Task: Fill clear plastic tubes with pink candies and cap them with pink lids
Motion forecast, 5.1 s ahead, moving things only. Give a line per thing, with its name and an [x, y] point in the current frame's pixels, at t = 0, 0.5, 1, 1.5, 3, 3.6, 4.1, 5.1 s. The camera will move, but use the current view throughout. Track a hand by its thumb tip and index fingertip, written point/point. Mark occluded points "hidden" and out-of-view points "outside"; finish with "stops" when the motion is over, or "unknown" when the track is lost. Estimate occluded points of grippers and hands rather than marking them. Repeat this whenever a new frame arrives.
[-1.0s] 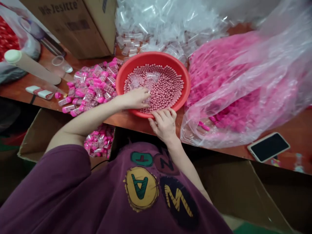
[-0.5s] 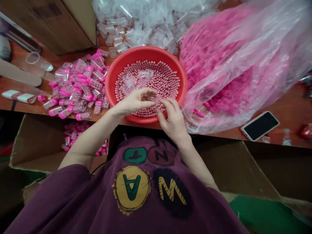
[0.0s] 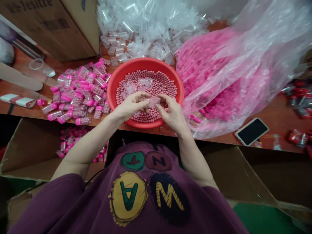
clear plastic tube: [154, 103] [158, 102] [161, 102] [156, 104] [148, 102] stops
pink plastic lid: hidden hidden hidden [217, 106] [150, 96] stops
left hand: [152, 104]/[153, 100] [149, 102]/[149, 104] [161, 108]/[161, 105] [157, 104]/[158, 96] [151, 97]/[154, 99] [150, 96]/[150, 96] [153, 98]/[151, 101] [150, 98]/[150, 95]
right hand: [156, 105]/[155, 95] [180, 106]/[177, 101] [194, 111]/[194, 109] [215, 105]/[219, 102] [154, 98]/[149, 98] [154, 101]/[149, 92] [145, 110]/[149, 94] [145, 102]/[146, 94]

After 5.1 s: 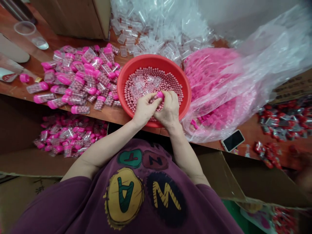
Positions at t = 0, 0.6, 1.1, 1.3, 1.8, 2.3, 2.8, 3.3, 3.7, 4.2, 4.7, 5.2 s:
clear plastic tube: [157, 101] [144, 105] hidden hidden hidden hidden hidden hidden hidden hidden hidden hidden
pink plastic lid: [160, 96] [145, 95] hidden hidden hidden hidden hidden hidden hidden hidden hidden hidden
clear plastic tube: hidden hidden [148, 94] [150, 92] [163, 98] [167, 98] [172, 98] [168, 109] [164, 108] [161, 108] [164, 105] [159, 105]
pink plastic lid: hidden hidden hidden hidden hidden hidden hidden [210, 114] [173, 101] [165, 103] [167, 99] [162, 99]
left hand: [162, 98]/[162, 95] [146, 95]/[144, 95] unknown
right hand: [154, 101]/[157, 93] [147, 111]/[151, 90] [149, 100]/[147, 89] [150, 99]/[148, 89] [164, 103]/[165, 96] [184, 114]/[180, 112] [203, 122]/[199, 119] [205, 113]/[209, 111] [175, 103]/[171, 96] [170, 105]/[166, 102] [170, 100]/[167, 98] [166, 103]/[159, 99]

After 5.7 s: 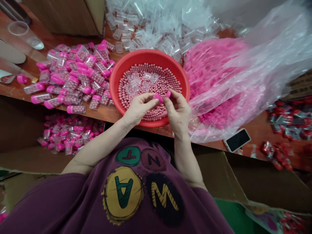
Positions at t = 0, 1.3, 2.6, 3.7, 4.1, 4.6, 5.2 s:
clear plastic tube: [156, 104] [81, 77] hidden hidden hidden hidden hidden
pink plastic lid: [158, 98] [81, 68] hidden hidden hidden hidden hidden
clear plastic tube: hidden [149, 86] hidden [153, 101] [153, 100] stops
pink plastic lid: hidden hidden hidden [159, 98] [160, 92] [161, 91] [154, 91]
left hand: [164, 98]/[161, 97] [95, 68]/[80, 53] unknown
right hand: [165, 99]/[166, 87] [150, 88]/[149, 84] [204, 112]/[202, 109] [163, 100]/[156, 95] [164, 93]/[159, 89] [164, 92]/[162, 89] [158, 93]/[153, 92]

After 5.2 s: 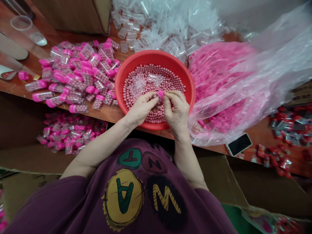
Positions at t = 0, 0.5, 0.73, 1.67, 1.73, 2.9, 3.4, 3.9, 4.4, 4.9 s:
clear plastic tube: [158, 101] [158, 102] [157, 104] [134, 75] [108, 62] hidden hidden hidden hidden hidden
pink plastic lid: [160, 94] [162, 96] [160, 97] [136, 65] [109, 54] hidden hidden hidden hidden hidden
clear plastic tube: hidden hidden hidden hidden hidden hidden [173, 98] [159, 101] [153, 96] [160, 102]
pink plastic lid: hidden hidden hidden hidden hidden hidden [213, 121] [173, 95] [163, 102] [175, 97]
left hand: [165, 96]/[164, 98] [165, 95]/[164, 95] [165, 98]/[163, 97] [136, 67]/[136, 64] [114, 54]/[111, 50] unknown
right hand: [165, 96]/[159, 94] [168, 98]/[166, 86] [163, 101]/[171, 82] [152, 98]/[158, 78] [153, 96]/[154, 84] [225, 114]/[216, 115] [209, 120]/[210, 118] [182, 99]/[189, 96] [167, 105]/[167, 101] [175, 100]/[174, 94]

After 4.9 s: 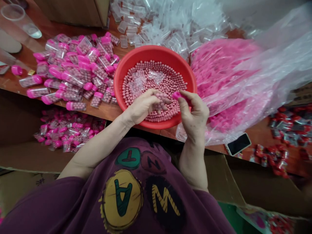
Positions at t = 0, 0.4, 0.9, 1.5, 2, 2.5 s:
clear plastic tube: [160, 100] [164, 101] [159, 101] [160, 102] [157, 102] [105, 63]
pink plastic lid: [176, 96] [167, 93] [162, 96] [163, 95] [160, 96] [105, 53]
left hand: [161, 102]/[161, 94] [166, 103]/[168, 98] [167, 97]/[166, 97] [168, 97]/[165, 96] [168, 96]/[160, 88] [111, 55]/[104, 45]
right hand: [177, 98]/[175, 92] [170, 96]/[167, 91] [166, 98]/[160, 99] [163, 103]/[164, 91] [152, 105]/[158, 95] [159, 86]/[159, 73]

